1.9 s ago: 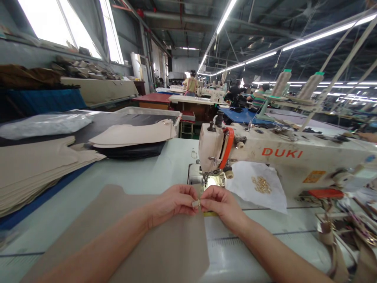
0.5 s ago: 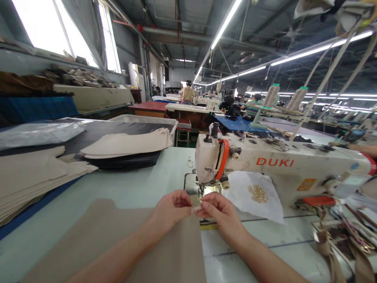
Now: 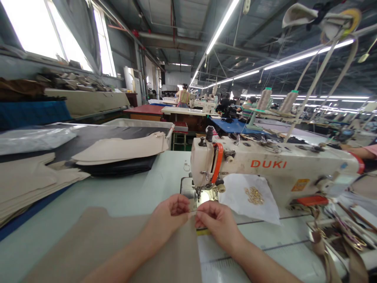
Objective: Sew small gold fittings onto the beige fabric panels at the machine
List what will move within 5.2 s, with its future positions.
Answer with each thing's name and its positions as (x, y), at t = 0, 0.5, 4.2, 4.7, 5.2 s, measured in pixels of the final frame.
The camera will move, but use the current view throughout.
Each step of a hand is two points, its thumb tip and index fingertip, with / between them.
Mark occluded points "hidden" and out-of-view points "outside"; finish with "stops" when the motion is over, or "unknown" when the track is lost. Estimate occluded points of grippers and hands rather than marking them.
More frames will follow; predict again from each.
small beige fabric strip: (194, 212) (193, 212) (163, 234) (197, 212) (199, 212)
left hand: (192, 216)/(188, 209) (194, 213)/(191, 218) (190, 205)/(191, 212) (194, 210)/(193, 214) (190, 209)/(195, 214)
right hand: (195, 213)/(197, 217) (196, 210)/(196, 215) (164, 241)/(165, 232) (203, 216)/(204, 215) (209, 215)/(205, 217)

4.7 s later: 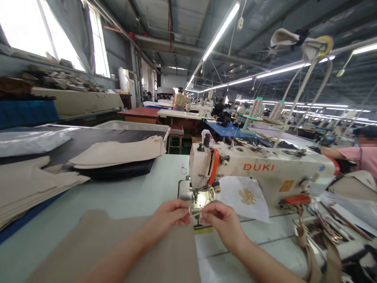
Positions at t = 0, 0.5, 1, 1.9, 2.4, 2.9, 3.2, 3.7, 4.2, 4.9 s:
left hand: (193, 210)/(192, 214) (189, 210)/(193, 215) (192, 210)/(194, 214) (187, 219)/(189, 220) (187, 220)/(190, 222) (193, 214)/(191, 219) (195, 212)/(191, 214) (192, 214)/(188, 217) (193, 214)/(190, 213) (192, 215)/(191, 219)
right hand: (202, 216)/(203, 215) (206, 215)/(203, 216) (202, 207)/(203, 208) (189, 226)/(192, 212) (193, 230)/(193, 216) (198, 213)/(198, 219) (197, 210)/(197, 216) (196, 213)/(197, 211) (195, 213)/(195, 219) (196, 216)/(193, 218)

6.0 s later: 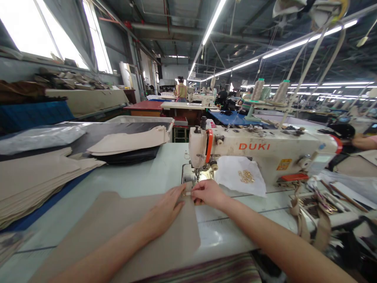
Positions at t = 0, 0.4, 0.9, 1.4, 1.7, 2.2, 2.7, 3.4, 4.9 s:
beige fabric panel: (127, 236) (130, 232) (133, 232) (135, 227) (132, 219) (138, 215) (140, 212) (140, 212) (156, 192)
left hand: (182, 202)/(187, 187) (184, 196)/(187, 193) (186, 191)/(189, 195) (186, 191)/(189, 196) (187, 190)/(190, 196) (188, 190)/(189, 197) (192, 190)/(189, 198) (192, 190)/(190, 197) (198, 181)/(200, 185)
right hand: (194, 196)/(192, 198) (190, 192)/(191, 193) (190, 190)/(192, 193) (199, 213)/(198, 214) (192, 212)/(192, 213) (191, 214)/(192, 214) (192, 215)/(193, 214) (191, 214)/(192, 213) (199, 193)/(200, 193)

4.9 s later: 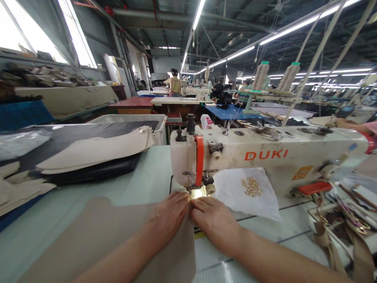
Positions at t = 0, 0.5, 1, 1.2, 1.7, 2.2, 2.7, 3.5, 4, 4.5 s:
beige fabric panel: (115, 245) (116, 244) (118, 246) (116, 252) (111, 257) (115, 251) (114, 251) outside outside (69, 153)
left hand: (189, 204)/(193, 207) (189, 203)/(191, 207) (189, 202)/(191, 205) (188, 203)/(192, 203) (188, 206)/(192, 202) (189, 204)/(192, 202) (189, 203)/(192, 199) (164, 263)/(171, 224) outside (111, 158)/(110, 147)
right hand: (192, 220)/(193, 220) (191, 217)/(192, 215) (191, 214)/(191, 215) (192, 215)/(191, 216) (192, 226)/(191, 223) (193, 222)/(192, 221) (192, 221)/(191, 220) (179, 253)/(171, 251) (180, 251)/(166, 245) (185, 237)/(174, 233)

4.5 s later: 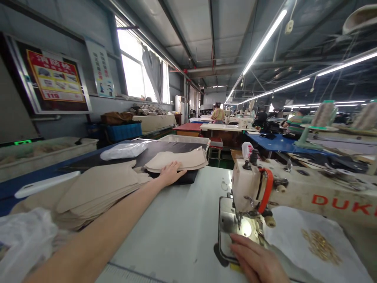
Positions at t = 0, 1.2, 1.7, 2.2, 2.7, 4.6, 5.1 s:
beige fabric panel: (100, 184) (104, 233) (144, 260) (175, 280) stops
left hand: (192, 168)/(192, 160) (184, 220)/(181, 214) outside/(174, 276) outside outside outside outside
right hand: (240, 258)/(230, 249) (242, 272)/(231, 261) unknown

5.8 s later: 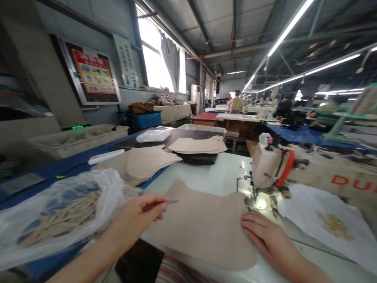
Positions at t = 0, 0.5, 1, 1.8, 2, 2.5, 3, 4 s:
small beige fabric strip: (172, 202) (244, 199) (247, 192) (252, 198) (256, 202) stops
small gold ring fitting: hidden hidden hidden (311, 211) (296, 213) (267, 211) (258, 207) (260, 206)
left hand: (168, 205)/(169, 204) (244, 199)/(239, 203) (247, 194)/(243, 196) (249, 198)/(250, 201) (250, 202)/(254, 206) (250, 205)/(255, 209) (247, 204)/(254, 208) (255, 205)/(253, 207)
right hand: (248, 231)/(239, 227) (300, 222)/(291, 218) (311, 206)/(314, 206) (308, 209)/(310, 211) (296, 216)/(299, 216) (266, 208)/(268, 208) (257, 203)/(256, 204) (260, 204)/(259, 203)

